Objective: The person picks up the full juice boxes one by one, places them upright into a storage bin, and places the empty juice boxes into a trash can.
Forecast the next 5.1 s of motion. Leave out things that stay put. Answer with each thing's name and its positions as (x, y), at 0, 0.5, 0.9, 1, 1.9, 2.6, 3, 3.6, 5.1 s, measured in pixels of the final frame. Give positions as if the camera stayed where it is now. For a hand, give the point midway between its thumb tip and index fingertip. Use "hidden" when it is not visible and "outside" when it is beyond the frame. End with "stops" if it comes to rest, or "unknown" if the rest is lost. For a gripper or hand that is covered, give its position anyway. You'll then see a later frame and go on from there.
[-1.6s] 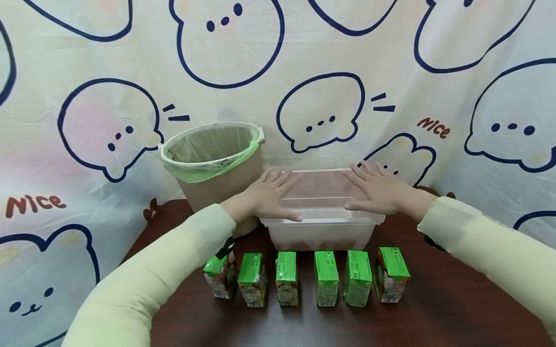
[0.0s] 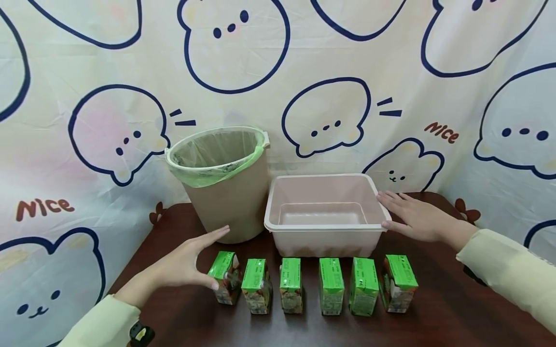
green-topped juice box: (226, 278) (226, 278) (224, 277) (224, 277) (218, 259) (245, 225) (284, 206) (334, 192) (351, 205)
left hand: (221, 257) (223, 269) (224, 268) (224, 268) (216, 251) (244, 214) (285, 194) (338, 181) (357, 197)

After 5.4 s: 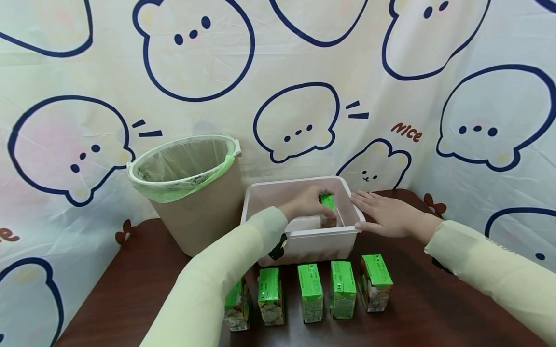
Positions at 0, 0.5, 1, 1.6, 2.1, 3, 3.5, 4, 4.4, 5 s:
left hand: (331, 204) (329, 208) (328, 211) (326, 208) (321, 201) (289, 206) (258, 219) (237, 256) (231, 281) (235, 291)

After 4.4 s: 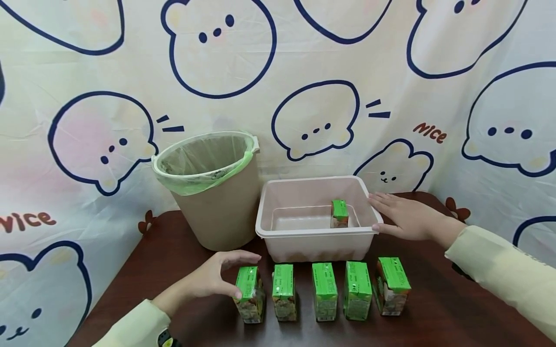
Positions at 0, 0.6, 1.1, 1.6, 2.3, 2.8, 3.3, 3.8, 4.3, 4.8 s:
green-topped juice box: (249, 294) (249, 294) (249, 294) (247, 291) (240, 261) (248, 230) (276, 207) (301, 194) (312, 195) (314, 202)
left hand: (247, 275) (250, 285) (252, 284) (249, 279) (241, 247) (250, 212) (278, 187) (305, 175) (316, 179) (319, 190)

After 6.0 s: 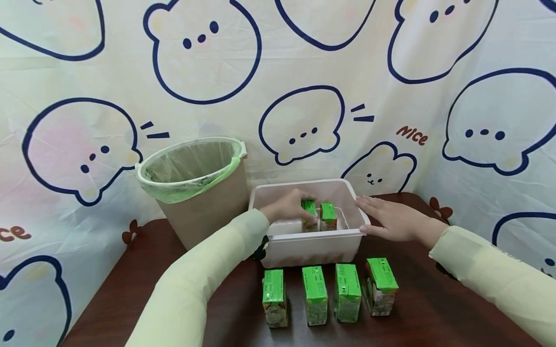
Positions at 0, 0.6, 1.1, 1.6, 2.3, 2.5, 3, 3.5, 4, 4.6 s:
left hand: (313, 210) (314, 214) (315, 216) (313, 210) (300, 204) (294, 204) (277, 209) (271, 235) (270, 270) (276, 285)

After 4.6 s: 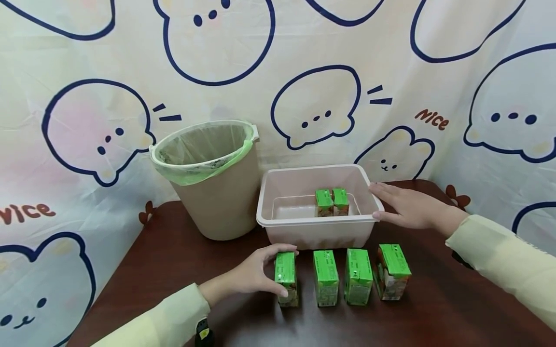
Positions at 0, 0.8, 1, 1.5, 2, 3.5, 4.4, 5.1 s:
green-topped juice box: (287, 279) (286, 277) (287, 278) (285, 268) (286, 236) (302, 190) (304, 198) (305, 201)
left hand: (288, 269) (290, 268) (290, 269) (290, 256) (290, 220) (305, 175) (307, 189) (306, 196)

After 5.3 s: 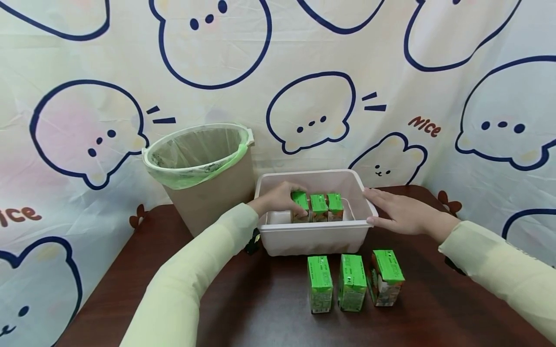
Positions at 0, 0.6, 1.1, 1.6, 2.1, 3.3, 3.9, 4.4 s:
left hand: (303, 204) (303, 205) (300, 205) (299, 201) (297, 198) (241, 185) (176, 170) (167, 167)

